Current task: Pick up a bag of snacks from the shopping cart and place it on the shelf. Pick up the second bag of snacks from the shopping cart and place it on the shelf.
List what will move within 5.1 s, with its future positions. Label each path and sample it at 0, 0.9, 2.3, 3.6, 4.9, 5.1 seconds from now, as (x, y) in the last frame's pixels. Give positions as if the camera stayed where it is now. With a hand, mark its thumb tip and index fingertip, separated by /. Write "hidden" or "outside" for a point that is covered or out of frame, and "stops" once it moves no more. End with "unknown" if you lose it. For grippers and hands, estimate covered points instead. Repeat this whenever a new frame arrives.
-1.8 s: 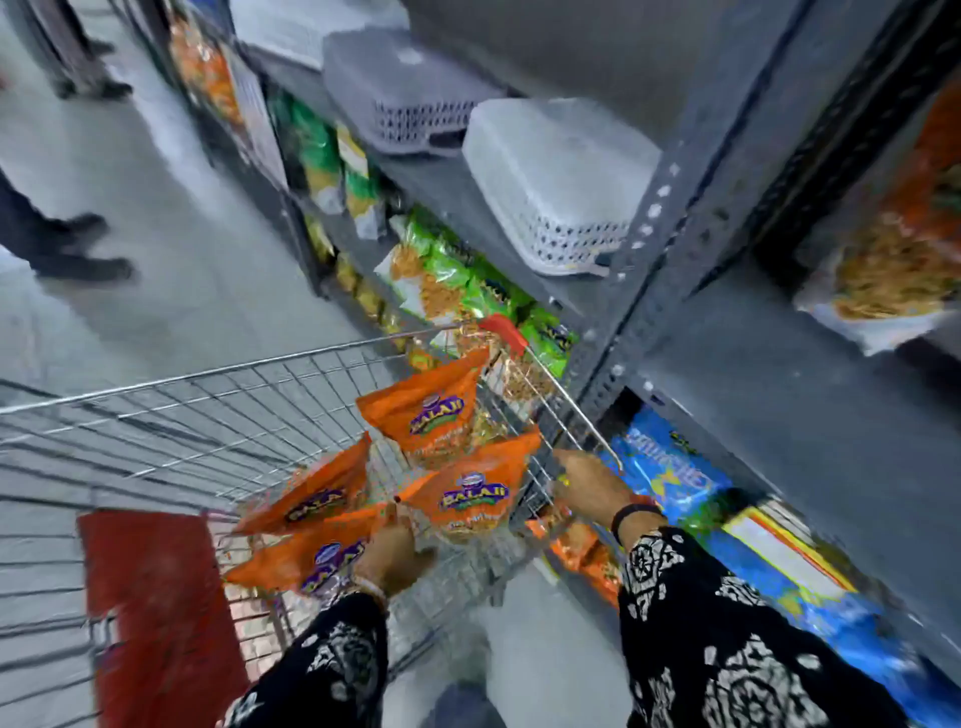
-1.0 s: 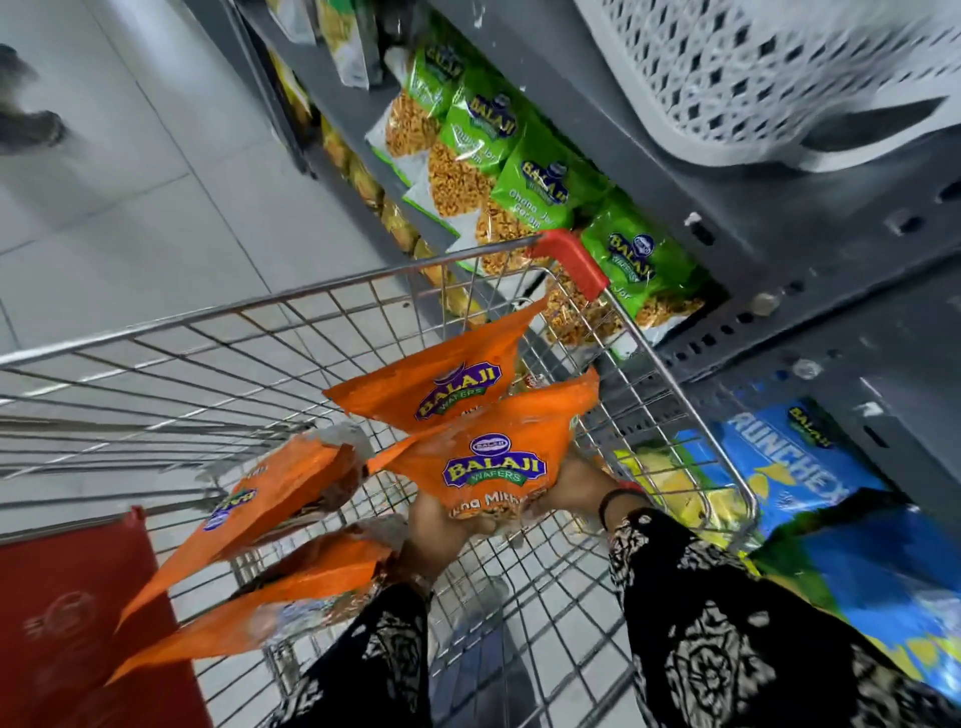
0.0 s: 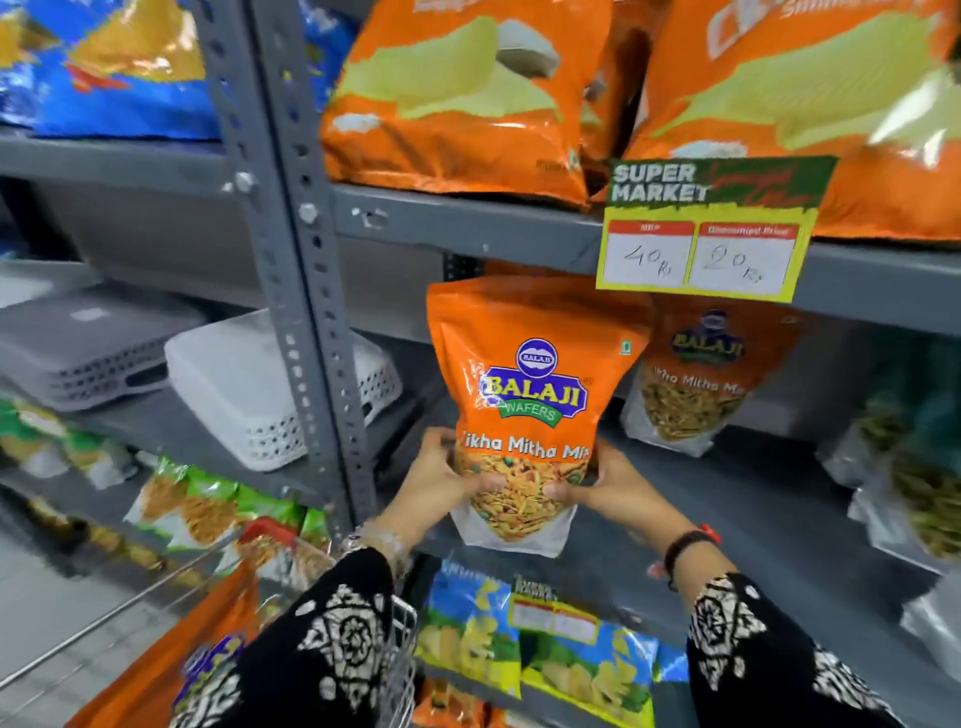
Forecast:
orange Balaji snack bag: (529, 408) (564, 353) stops
orange Balaji snack bag: (183, 663) (183, 663) (223, 655) (709, 419) hidden hidden
left hand: (502, 482)/(464, 438) (502, 452)/(481, 420) (234, 706)/(200, 696) (710, 463)/(671, 431) outside outside
right hand: (537, 494)/(551, 444) (560, 440)/(587, 407) (259, 670)/(257, 634) (734, 478)/(757, 448) outside outside

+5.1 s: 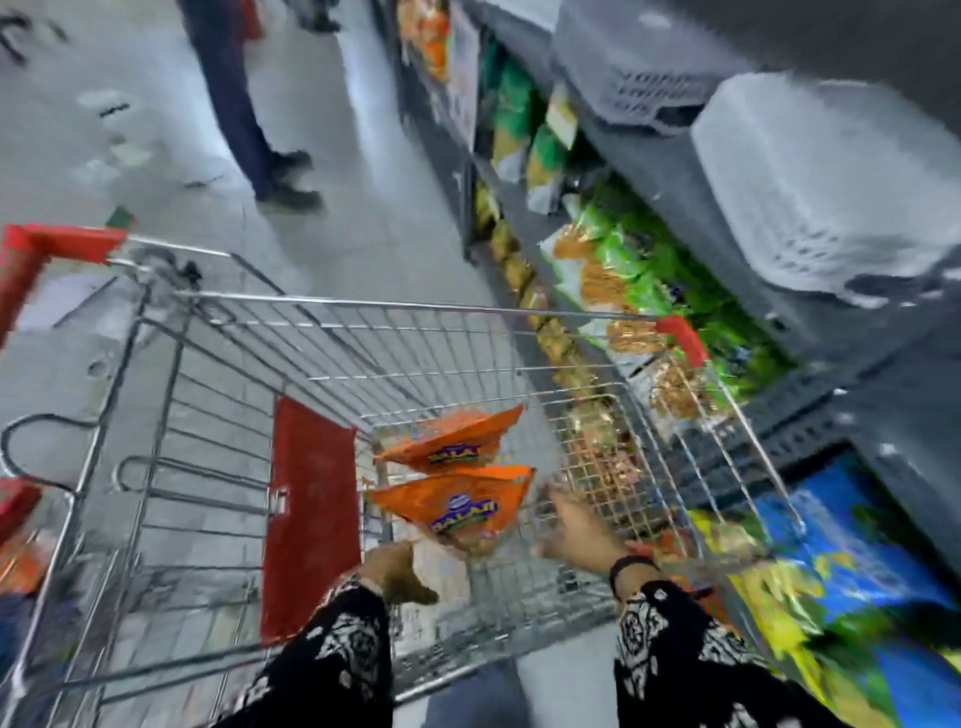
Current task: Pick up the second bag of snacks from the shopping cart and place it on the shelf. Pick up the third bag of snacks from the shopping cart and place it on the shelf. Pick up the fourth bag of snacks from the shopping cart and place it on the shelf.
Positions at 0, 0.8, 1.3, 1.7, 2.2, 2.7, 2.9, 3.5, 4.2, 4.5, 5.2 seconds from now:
orange Balaji snack bag: (456, 506) (479, 472) (878, 451) outside outside outside stops
orange Balaji snack bag: (453, 441) (453, 441) (453, 441) (453, 441) (453, 441) (453, 441) (453, 441) (447, 431) (552, 379) (922, 460) hidden
left hand: (438, 587)/(408, 535) (482, 524)/(447, 468) (827, 537)/(743, 420) outside outside (843, 577)/(815, 505) (576, 534)/(558, 489) (445, 485)/(422, 452) (540, 443)/(528, 403) (807, 545)/(812, 472) unknown
right hand: (527, 542)/(533, 484) (504, 535)/(506, 501) (802, 542)/(817, 459) outside outside outside (713, 523)/(726, 495) (488, 475)/(498, 423) (567, 444)/(584, 405) (847, 571)/(911, 507) unknown

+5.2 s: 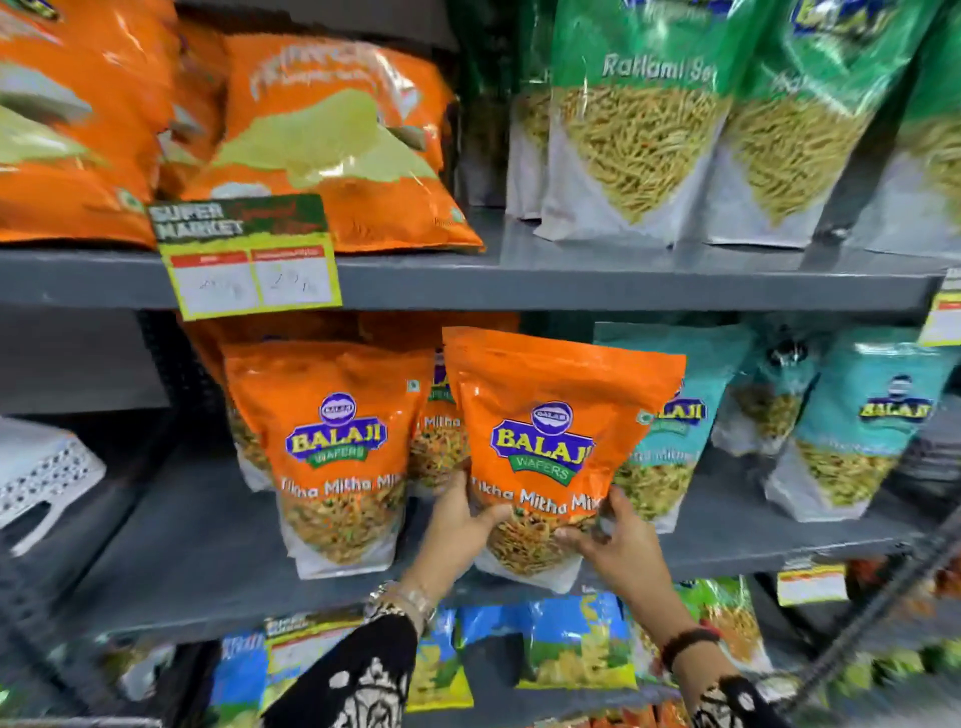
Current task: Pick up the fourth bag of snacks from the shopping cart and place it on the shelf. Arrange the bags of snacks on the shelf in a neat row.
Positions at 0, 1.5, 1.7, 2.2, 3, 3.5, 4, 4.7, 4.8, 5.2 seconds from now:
orange Balaji snack bag: (225, 383) (225, 383) (262, 372) (237, 374) (276, 415) stops
orange Balaji snack bag: (336, 450) (336, 450) (336, 450) (336, 450) (336, 450) (342, 446) (229, 443) (174, 445) (174, 445) (167, 446)
left hand: (513, 500)/(496, 462) (198, 456)/(181, 437) (248, 440)/(229, 418) (216, 442)/(207, 418) (223, 491)/(207, 459) (330, 535)/(296, 483) (216, 534)/(192, 490) (173, 527)/(142, 486) (172, 528)/(122, 488) (259, 526)/(193, 481)
right hand: (552, 530)/(574, 485) (250, 439)/(292, 417) (305, 423)/(337, 424) (268, 437)/(304, 421) (228, 539)/(232, 499) (362, 538)/(410, 477) (247, 534)/(277, 477) (197, 544)/(249, 486) (208, 547)/(261, 484) (401, 483)/(429, 453)

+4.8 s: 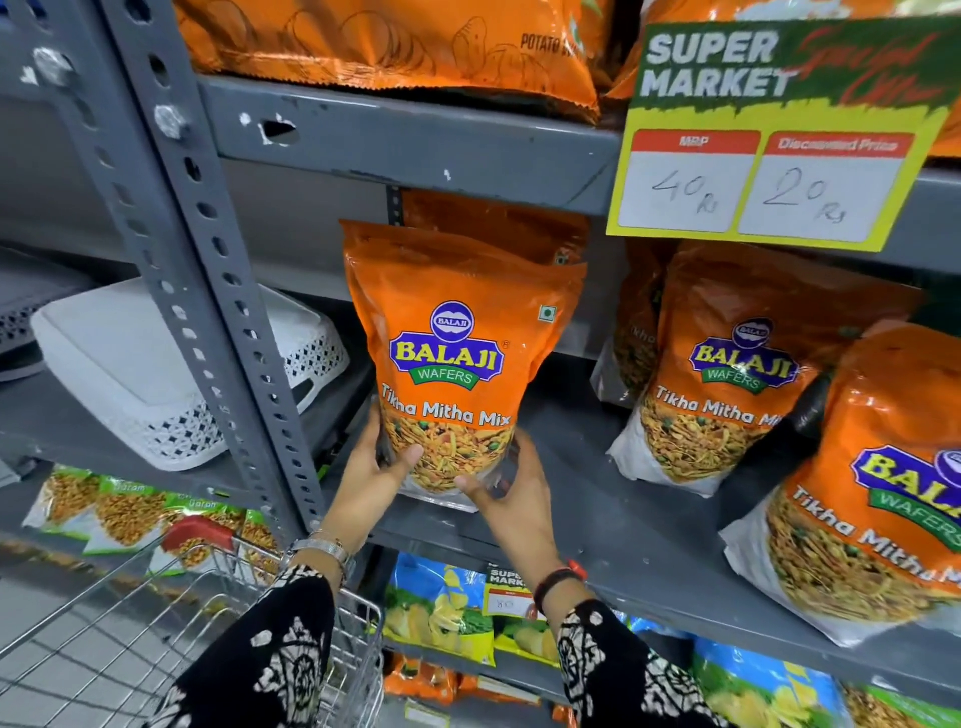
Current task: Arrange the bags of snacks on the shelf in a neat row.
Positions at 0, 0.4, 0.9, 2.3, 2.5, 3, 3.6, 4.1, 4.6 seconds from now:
orange Balaji snack bag: (736, 372) (736, 372) (739, 376) (691, 356) (741, 279) stops
orange Balaji snack bag: (878, 492) (878, 492) (878, 492) (878, 492) (878, 492) (876, 488) (706, 427) (680, 423) (678, 423)
left hand: (426, 446)/(384, 390) (534, 485)/(483, 418) (670, 439)/(625, 390) (623, 433)/(594, 388) (623, 461)/(601, 414) (845, 559)/(786, 459) (676, 504)/(650, 434) (648, 516)/(618, 446) (649, 526)/(615, 452)
right hand: (457, 477)/(506, 424) (672, 473)/(708, 446) (745, 424)/(776, 431) (646, 444)/(710, 425) (669, 492)/(712, 458) (858, 605)/outside (699, 522)/(753, 474) (675, 526)/(717, 471) (675, 538)/(720, 479)

